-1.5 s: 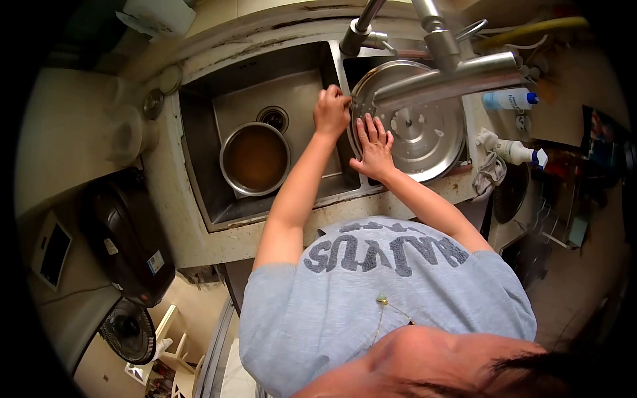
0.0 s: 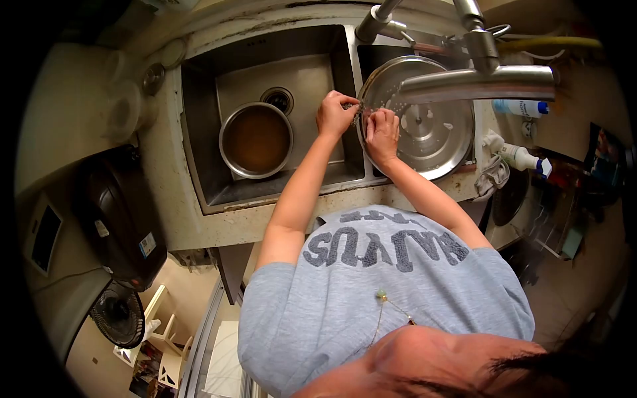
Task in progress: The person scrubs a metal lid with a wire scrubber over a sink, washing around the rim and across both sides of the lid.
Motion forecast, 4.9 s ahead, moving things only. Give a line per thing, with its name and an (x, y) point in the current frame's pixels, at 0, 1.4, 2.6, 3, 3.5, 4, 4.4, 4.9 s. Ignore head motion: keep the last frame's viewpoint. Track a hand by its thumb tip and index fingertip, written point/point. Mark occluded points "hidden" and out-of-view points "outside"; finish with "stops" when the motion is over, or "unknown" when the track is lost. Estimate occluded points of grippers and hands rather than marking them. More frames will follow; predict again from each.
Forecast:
round steel pot lid: (417, 118) (418, 119) (417, 122) (417, 124) (416, 125) (418, 134) stops
steel wire scrubber: (355, 107) (356, 128) (356, 127) (357, 127) (356, 132) (351, 148) (363, 105) (369, 101)
left hand: (357, 105)/(355, 102) (356, 124)/(351, 121) (359, 117)/(353, 114) (358, 115)/(353, 113) (359, 125)/(354, 122) (354, 138)/(350, 134) (365, 107)/(364, 103) (367, 102)/(366, 101)
right hand: (370, 120)/(372, 118) (369, 116)/(371, 114) (370, 114)/(371, 114) (369, 115)/(370, 114) (370, 116)/(372, 116) (372, 144)/(374, 141) (370, 145)/(368, 126) (372, 151)/(368, 130)

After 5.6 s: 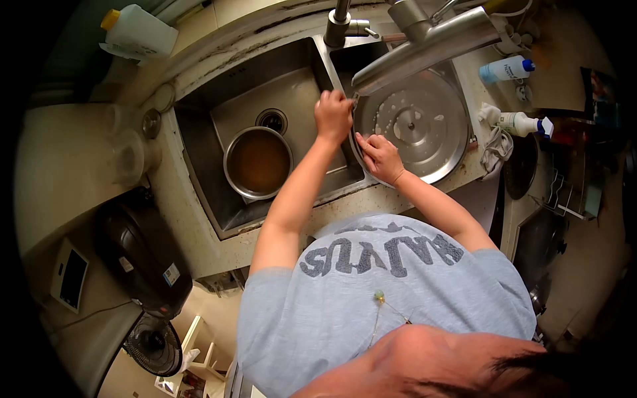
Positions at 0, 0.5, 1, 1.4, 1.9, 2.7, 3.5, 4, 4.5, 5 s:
steel wire scrubber: (353, 101) (362, 118) (372, 138) (371, 120) (351, 117) (352, 114) (352, 117) (353, 113) (355, 101) (373, 110)
left hand: (350, 106)/(351, 106) (352, 95)/(354, 96) (366, 138)/(364, 129) (364, 142)/(347, 142) stops
right hand: (367, 153)/(356, 135) (367, 154)/(357, 136) (372, 143)/(369, 127) (366, 119)/(371, 111) (347, 115)/(348, 113) (349, 115)/(351, 111) (346, 117)/(349, 114) (348, 117)/(352, 112) (352, 98)/(356, 96) (366, 78)/(372, 77)

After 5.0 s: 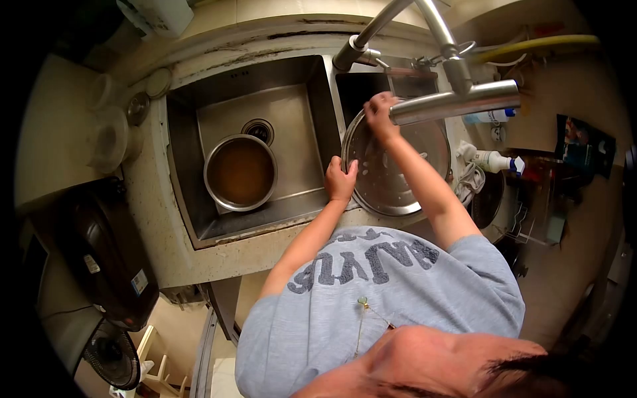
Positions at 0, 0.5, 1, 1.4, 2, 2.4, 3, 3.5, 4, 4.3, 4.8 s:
round steel pot lid: (396, 156) (398, 154) (407, 156) (397, 146) (398, 148) (402, 166) (418, 190) (422, 181) (425, 179) (425, 175) (418, 173)
steel wire scrubber: (369, 136) (385, 148) (386, 131) (373, 162) (404, 174) (409, 161) (399, 127) (395, 133) (400, 151) (401, 164) (397, 155)
left hand: (356, 162)/(341, 167) (372, 167)/(359, 156) (387, 178)/(375, 152) (366, 174)/(355, 162) (364, 142)/(363, 140) (378, 180)/(375, 160) (400, 210)/(399, 191) (404, 205)/(402, 186) (403, 204)/(401, 186) (401, 205)/(399, 187) (395, 198)/(390, 174)
right hand: (366, 105)/(372, 105) (392, 134)/(388, 130) (383, 133)/(389, 125) (374, 165)/(376, 150) (405, 169)/(406, 162) (415, 158)/(408, 143) (394, 137)/(397, 118) (389, 143)/(390, 122) (394, 160)/(394, 141) (392, 170)/(391, 163) (394, 153)/(398, 140)

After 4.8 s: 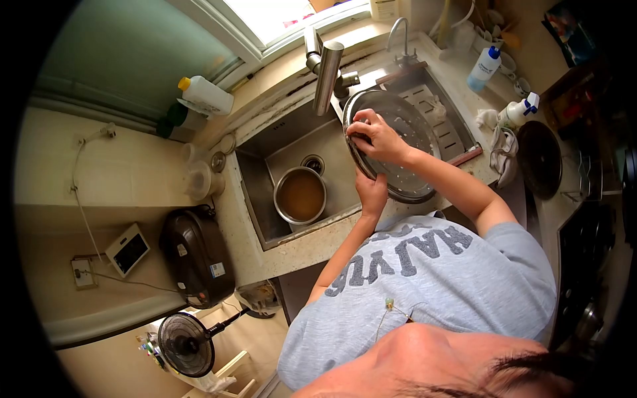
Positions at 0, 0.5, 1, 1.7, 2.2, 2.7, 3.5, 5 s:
steel wire scrubber: (357, 136) (353, 124) (355, 144) (358, 132) (368, 78) hidden hidden (371, 142)
left hand: (379, 172)/(369, 154) (381, 172)/(372, 155) (378, 170)/(369, 156) (381, 168)/(376, 160) (380, 169)/(375, 156) (380, 167)/(371, 149) (370, 175)/(356, 163) (366, 155)/(357, 155)
right hand: (356, 136)/(349, 125) (350, 125)/(351, 117) (358, 154)/(356, 152) (361, 136)/(359, 133) (367, 78)/(371, 76) (377, 83)/(380, 80) (399, 123)/(404, 118) (373, 142)/(373, 133)

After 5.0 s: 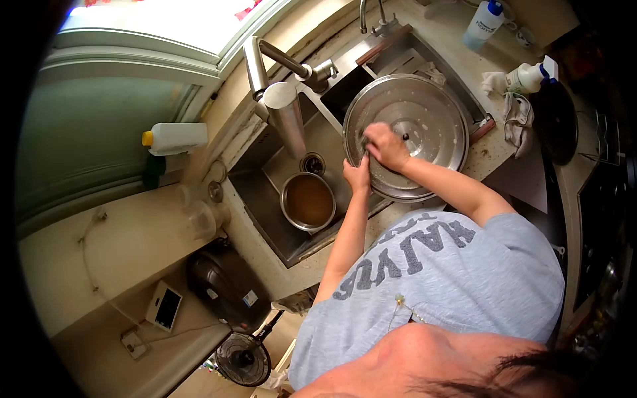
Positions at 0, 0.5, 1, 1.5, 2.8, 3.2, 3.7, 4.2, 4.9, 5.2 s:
round steel pot lid: (406, 136) (406, 131) (404, 128) (404, 129) (402, 128) (403, 128) (403, 128) (401, 142) (394, 148) (394, 148)
steel wire scrubber: (368, 142) (361, 116) (351, 136) (384, 99) hidden hidden (401, 152) (448, 145) (452, 147) (431, 116)
left hand: (366, 152)/(356, 153) (367, 150)/(355, 151) (366, 149)/(355, 150) (364, 149)/(354, 150) (365, 148)/(354, 150) (366, 149)/(353, 151) (411, 160)/(397, 139) (445, 139)/(444, 129) (442, 150)/(449, 142) (430, 122)/(429, 115)
right hand: (370, 141)/(367, 131) (363, 121)/(362, 120) (353, 134)/(351, 133) (382, 105)/(383, 100) (431, 104)/(430, 95) (404, 92)/(402, 82) (454, 116)/(450, 112) (461, 130)/(450, 123) (457, 136)/(445, 144) (456, 137)/(446, 147)

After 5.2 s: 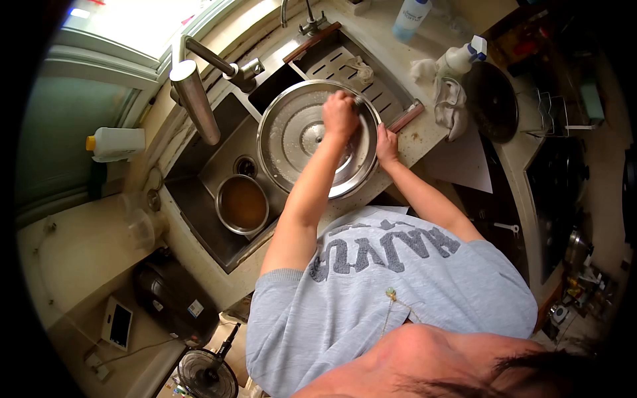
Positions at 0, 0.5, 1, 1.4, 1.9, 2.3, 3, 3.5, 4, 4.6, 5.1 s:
round steel pot lid: (320, 139) (316, 138) (316, 134) (315, 134) (314, 136) (312, 136) (314, 135) (319, 125) (318, 122) (313, 130) (315, 131)
steel wire scrubber: (355, 103) (347, 94) (358, 111) (354, 103) (353, 107) (359, 114) (285, 90) (310, 87) (365, 129) (360, 156) (321, 140)
left hand: (354, 110)/(353, 103) (347, 99)/(344, 92) (358, 114)/(358, 107) (355, 106)/(353, 98) (348, 112)/(351, 104) (358, 120)/(358, 113) (283, 98)/(279, 89) (305, 85)/(304, 79) (363, 134)/(364, 126) (352, 163)/(352, 152) (318, 146)/(317, 139)

